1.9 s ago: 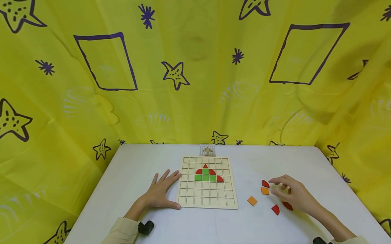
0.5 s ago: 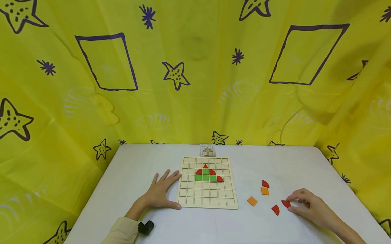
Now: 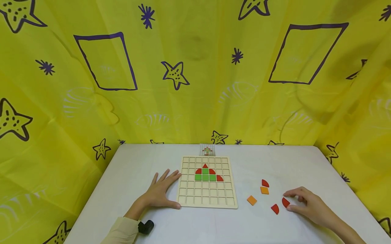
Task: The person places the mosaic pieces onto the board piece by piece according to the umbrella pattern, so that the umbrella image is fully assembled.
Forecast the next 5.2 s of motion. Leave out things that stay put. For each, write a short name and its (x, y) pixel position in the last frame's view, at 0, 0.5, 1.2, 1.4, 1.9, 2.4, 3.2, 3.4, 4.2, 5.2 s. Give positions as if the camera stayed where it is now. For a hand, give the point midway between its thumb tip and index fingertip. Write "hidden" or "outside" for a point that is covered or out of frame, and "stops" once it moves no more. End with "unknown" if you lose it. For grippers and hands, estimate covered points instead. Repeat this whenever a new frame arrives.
red quarter-circle mosaic piece: (285, 203) (285, 203) (281, 197) (275, 191) (257, 176) (235, 170) (202, 168) (196, 170) (191, 175) (191, 178)
right hand: (289, 204) (289, 203) (286, 198) (281, 193) (262, 179) (240, 172) (205, 170) (199, 171) (194, 176) (194, 179)

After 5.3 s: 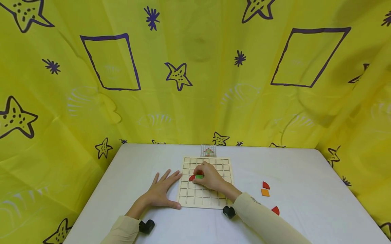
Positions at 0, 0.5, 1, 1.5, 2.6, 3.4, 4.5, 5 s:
orange square mosaic piece: (252, 202) (252, 202) (252, 202) (252, 202) (252, 202) (252, 202) (244, 179) (228, 180)
right hand: (195, 179) (195, 177) (205, 176) (229, 180) (255, 203) (256, 202) (248, 182) (232, 181)

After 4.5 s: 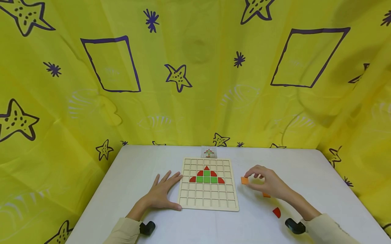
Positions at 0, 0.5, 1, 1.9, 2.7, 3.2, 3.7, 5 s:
orange square mosaic piece: (244, 180) (229, 181) (212, 180) (207, 186) stops
right hand: (249, 183) (233, 182) (215, 183) (210, 188) (210, 188) (209, 188) (215, 185) (264, 192)

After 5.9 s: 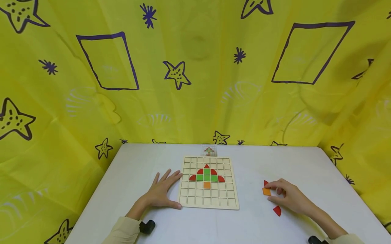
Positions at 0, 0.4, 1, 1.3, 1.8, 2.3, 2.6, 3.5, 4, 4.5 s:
orange square mosaic piece: (266, 192) (267, 192) (267, 192) (267, 191) (265, 188) (260, 180) (254, 178) (228, 177) (212, 183) (207, 191)
right hand: (270, 194) (271, 193) (271, 193) (271, 193) (269, 189) (264, 182) (259, 180) (231, 180) (216, 186) (210, 192)

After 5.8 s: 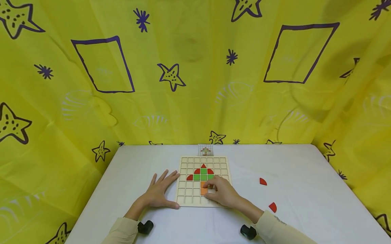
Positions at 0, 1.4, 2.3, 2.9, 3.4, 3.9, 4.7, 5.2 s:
red quarter-circle mosaic piece: (263, 182) (263, 182) (263, 182) (263, 181) (262, 183) (262, 184) (252, 182) (239, 180)
right hand: (206, 193) (233, 181) (266, 180) (267, 183) (267, 184) (266, 186) (255, 183) (241, 182)

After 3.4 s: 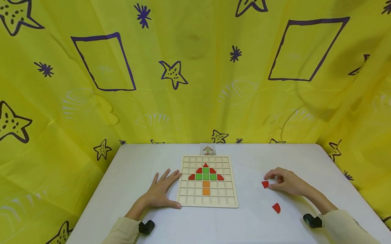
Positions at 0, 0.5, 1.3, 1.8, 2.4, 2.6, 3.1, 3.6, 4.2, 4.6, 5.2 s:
red quarter-circle mosaic piece: (265, 184) (265, 184) (256, 182) (242, 180) (225, 183) (218, 184) (208, 192) (206, 197) stops
right hand: (270, 185) (269, 186) (258, 184) (244, 182) (226, 185) (220, 187) (210, 194) (207, 200) stops

